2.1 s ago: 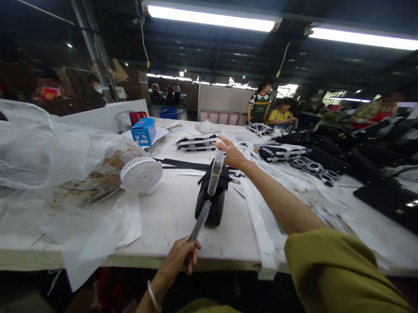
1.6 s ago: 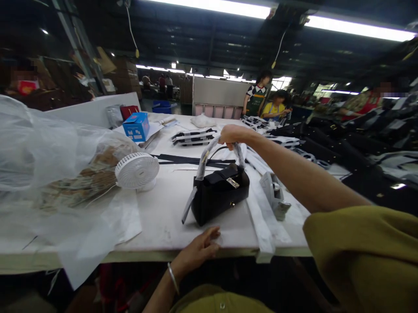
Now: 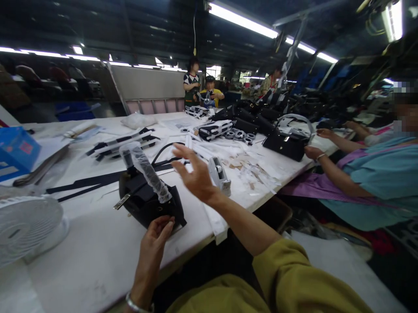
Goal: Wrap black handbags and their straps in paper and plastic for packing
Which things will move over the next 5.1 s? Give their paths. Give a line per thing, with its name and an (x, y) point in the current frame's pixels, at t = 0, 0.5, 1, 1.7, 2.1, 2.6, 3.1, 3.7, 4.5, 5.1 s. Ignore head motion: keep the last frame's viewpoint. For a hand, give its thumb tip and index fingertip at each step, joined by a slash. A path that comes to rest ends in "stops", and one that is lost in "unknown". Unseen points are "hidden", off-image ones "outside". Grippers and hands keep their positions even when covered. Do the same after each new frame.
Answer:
black handbag with wrapped handle: (150, 198) (151, 197) (149, 199) (142, 206) (142, 206) (142, 206) (133, 212) (123, 221) (130, 216) (133, 218)
small translucent plastic sleeve: hidden hidden (244, 175) (169, 251) (166, 254) (151, 261) (143, 262) (139, 287) (142, 283) (151, 277)
left hand: (173, 221)/(170, 218) (181, 228)/(179, 219) (172, 227)/(173, 225) (175, 242)/(171, 249) (168, 240)/(165, 245) (149, 248)/(150, 257) (138, 260)/(140, 265) (133, 293)/(138, 293) (137, 290)/(141, 292) (151, 260)/(155, 261)
right hand: (178, 162)/(177, 146) (233, 183)/(234, 184) (240, 168)/(243, 173) (172, 239)/(168, 230) (161, 237)/(167, 237) (163, 225)/(171, 221) (158, 230)/(170, 232) (147, 234)/(157, 224) (150, 236)/(160, 227) (149, 245)/(152, 241)

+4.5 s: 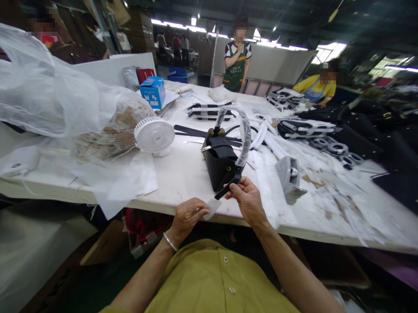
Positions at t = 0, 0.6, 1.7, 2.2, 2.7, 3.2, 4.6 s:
small translucent plastic sleeve: hidden hidden hidden hidden hidden (313, 201) (219, 209)
left hand: (210, 209)/(208, 212) (219, 199)/(219, 202) (236, 201)/(232, 203) (234, 199)/(229, 200) (234, 201)/(229, 202) (235, 211)/(233, 215) (223, 202)/(220, 208)
right hand: (231, 184)/(235, 183) (227, 189)/(223, 188) (258, 185)/(255, 186) (307, 197)/(310, 199) (302, 198)/(302, 198) (324, 195)/(319, 200) (235, 190)/(236, 192)

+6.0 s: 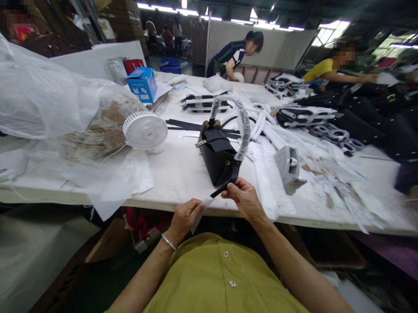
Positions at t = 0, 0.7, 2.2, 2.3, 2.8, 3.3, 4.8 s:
small translucent plastic sleeve: (201, 211) (202, 211) (222, 188) (217, 192) (221, 183) (221, 185) (224, 182)
left hand: (202, 205)/(203, 207) (204, 206)/(206, 207) (220, 173)/(218, 179) (219, 174)/(216, 180) (221, 179)/(223, 182) (224, 186)/(222, 181) (228, 177)/(226, 186)
right hand: (228, 184)/(229, 185) (224, 187)/(225, 189) (223, 167)/(223, 173) (222, 167)/(222, 173) (224, 166)/(225, 176) (223, 166)/(227, 174) (307, 171)/(303, 176)

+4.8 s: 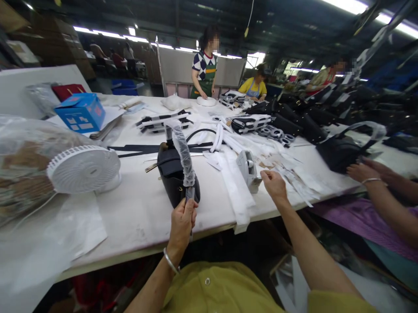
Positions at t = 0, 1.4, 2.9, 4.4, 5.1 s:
black handbag with wrapped handle: (178, 174) (169, 179) stops
small translucent plastic sleeve: (190, 205) (184, 212) (186, 227) (184, 229) (190, 231)
piece of clear tape: (259, 177) (188, 195) (189, 199) (188, 200) hidden
left hand: (193, 199)/(194, 208) (190, 200)/(194, 210) (192, 201)/(198, 212) (190, 206)/(195, 214) (203, 245)/(205, 258)
right hand: (260, 171)/(259, 175) (188, 195)/(196, 200) (188, 195)/(182, 205) (187, 202)/(186, 203) (185, 193)/(185, 205)

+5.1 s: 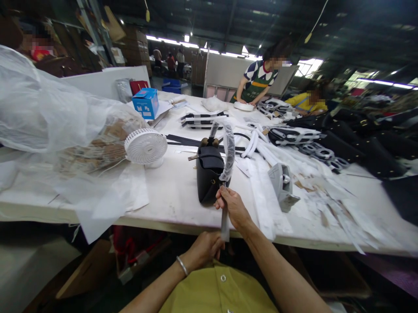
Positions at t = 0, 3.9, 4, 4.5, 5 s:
small translucent plastic sleeve: (225, 219) (220, 205) stops
left hand: (226, 240)/(225, 252) (190, 172)/(194, 168) (204, 173)/(206, 163) (216, 179)/(219, 176) (214, 182)/(217, 180)

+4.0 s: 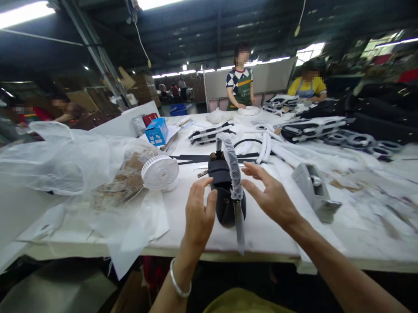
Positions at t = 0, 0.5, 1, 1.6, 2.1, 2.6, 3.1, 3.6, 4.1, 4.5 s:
black handbag with wrapped handle: (227, 189) (223, 185) (221, 183) (227, 196) (231, 190) (231, 197) (229, 199) (230, 197) (233, 194) (231, 197)
small translucent plastic sleeve: (240, 227) (240, 227) (235, 225) (254, 231) (272, 204) hidden hidden hidden hidden hidden
left hand: (214, 194)/(214, 182) (230, 196)/(232, 192) (229, 199)/(231, 197) (231, 163)/(232, 165) (203, 155)/(202, 155) (208, 185)/(212, 186) (214, 186)/(212, 181) (210, 200)/(201, 185) (235, 209)/(242, 199) (244, 214)/(247, 211)
right hand: (246, 182)/(243, 169) (234, 196)/(231, 194) (233, 191)/(233, 197) (248, 187)/(244, 203) (256, 170)/(256, 171) (264, 166)/(267, 163) (246, 158)/(248, 139) (282, 161)/(292, 148) unknown

